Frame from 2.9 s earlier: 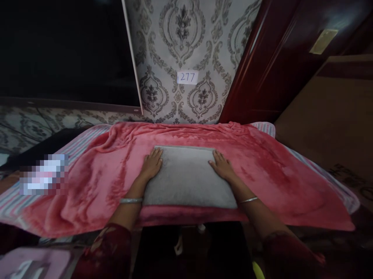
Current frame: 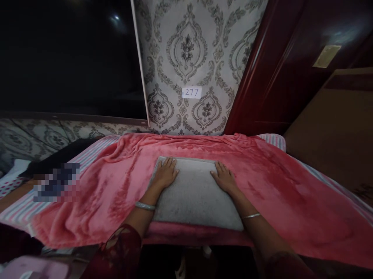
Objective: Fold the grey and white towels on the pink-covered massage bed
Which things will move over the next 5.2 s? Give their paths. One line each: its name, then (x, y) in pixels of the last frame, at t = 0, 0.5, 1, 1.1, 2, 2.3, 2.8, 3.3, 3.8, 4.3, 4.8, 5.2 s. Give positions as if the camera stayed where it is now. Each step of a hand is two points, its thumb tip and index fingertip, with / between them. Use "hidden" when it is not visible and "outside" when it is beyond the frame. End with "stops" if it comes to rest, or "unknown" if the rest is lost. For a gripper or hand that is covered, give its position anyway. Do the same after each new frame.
folded grey towel: (193, 191) (199, 193) (192, 185) (195, 166) (190, 186) stops
left hand: (177, 170)/(176, 161) (166, 164)/(160, 159) unknown

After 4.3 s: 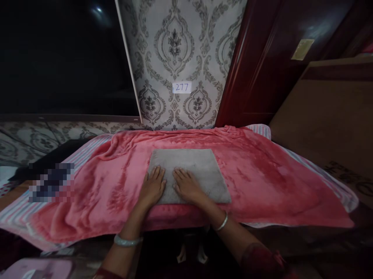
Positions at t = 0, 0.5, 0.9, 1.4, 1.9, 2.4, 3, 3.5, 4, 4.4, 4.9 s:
left hand: (165, 179)/(165, 169) (164, 179)/(164, 169) (164, 180)/(164, 169) (169, 166)/(167, 158) (175, 174)/(172, 163) (169, 200)/(169, 184) (168, 203)/(171, 190) (153, 196)/(159, 188) (161, 165)/(163, 157) (162, 167)/(163, 157) (162, 168)/(163, 158)
right hand: (176, 184)/(174, 172) (207, 177)/(210, 168) (181, 162)/(182, 152) (183, 164)/(183, 155) (183, 164)/(183, 156) (168, 161)/(166, 154) (153, 164)/(154, 155) (154, 193)/(149, 180) (164, 214)/(156, 194) (167, 201)/(163, 182) (175, 205)/(176, 184)

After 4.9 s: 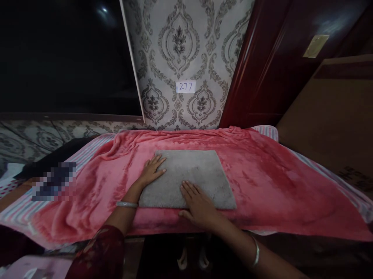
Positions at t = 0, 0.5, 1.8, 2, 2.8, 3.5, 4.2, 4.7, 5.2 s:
left hand: (164, 170)/(165, 159) (173, 165)/(173, 156) (173, 164)/(173, 156) (173, 164)/(173, 156) (173, 165)/(171, 156) (167, 162)/(165, 153) (167, 162)/(166, 156) (164, 175)/(166, 166) (164, 182)/(166, 172)
right hand: (177, 209)/(179, 187) (177, 165)/(179, 155) (212, 190)/(217, 177) (212, 188)/(217, 176) (195, 155)/(198, 150) (180, 155)/(179, 147) (206, 161)/(211, 154) (169, 184)/(170, 171) (207, 194)/(212, 180)

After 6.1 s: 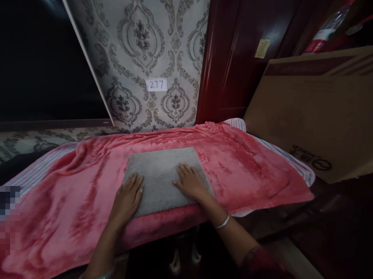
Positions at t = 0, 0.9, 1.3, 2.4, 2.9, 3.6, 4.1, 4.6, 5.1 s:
left hand: (140, 188)/(142, 178) (134, 211)/(138, 196) (135, 211)/(138, 195) (133, 212)/(137, 196) (145, 185)/(145, 174) stops
right hand: (173, 182)/(177, 168) (138, 225)/(137, 199) (183, 212)/(183, 190) (193, 192)/(196, 178) (154, 185)/(152, 172) (161, 171)/(163, 159) (181, 159)/(185, 152) (176, 164)/(177, 155) (195, 168)/(196, 157)

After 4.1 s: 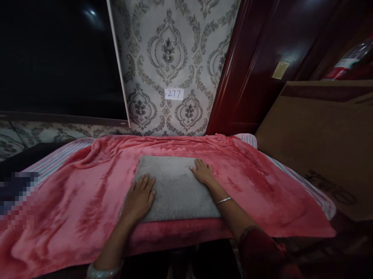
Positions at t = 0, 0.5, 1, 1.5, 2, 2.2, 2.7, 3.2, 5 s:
folded grey towel: (171, 186) (171, 186) (171, 186) (171, 186) (171, 186) (173, 187) (175, 186) (177, 196) (170, 202)
left hand: (153, 190)/(154, 179) (153, 192)/(155, 180) (152, 191)/(154, 180) (147, 220)/(150, 199) (134, 194)/(130, 184) (136, 187)/(131, 179) (125, 198)/(127, 186) (157, 214)/(158, 205) (148, 171)/(149, 166)
right hand: (190, 167)/(194, 160) (184, 171)/(186, 162) (203, 179)/(204, 167) (210, 214)/(209, 191) (217, 195)/(216, 180) (212, 187)/(212, 178) (209, 185)/(206, 174) (216, 199)/(216, 180) (203, 187)/(200, 187)

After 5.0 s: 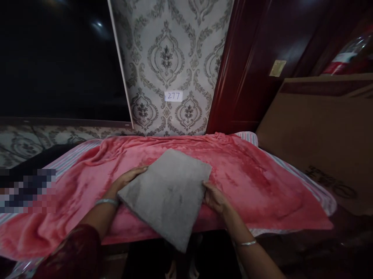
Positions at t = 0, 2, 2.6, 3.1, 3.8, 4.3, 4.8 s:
folded grey towel: (169, 194) (170, 178) stops
right hand: (200, 181)/(197, 181) (202, 170)/(201, 174) (211, 174)/(203, 175) (206, 187)/(204, 174) (208, 187)/(207, 174) (207, 190)/(206, 173) (208, 190)/(202, 181)

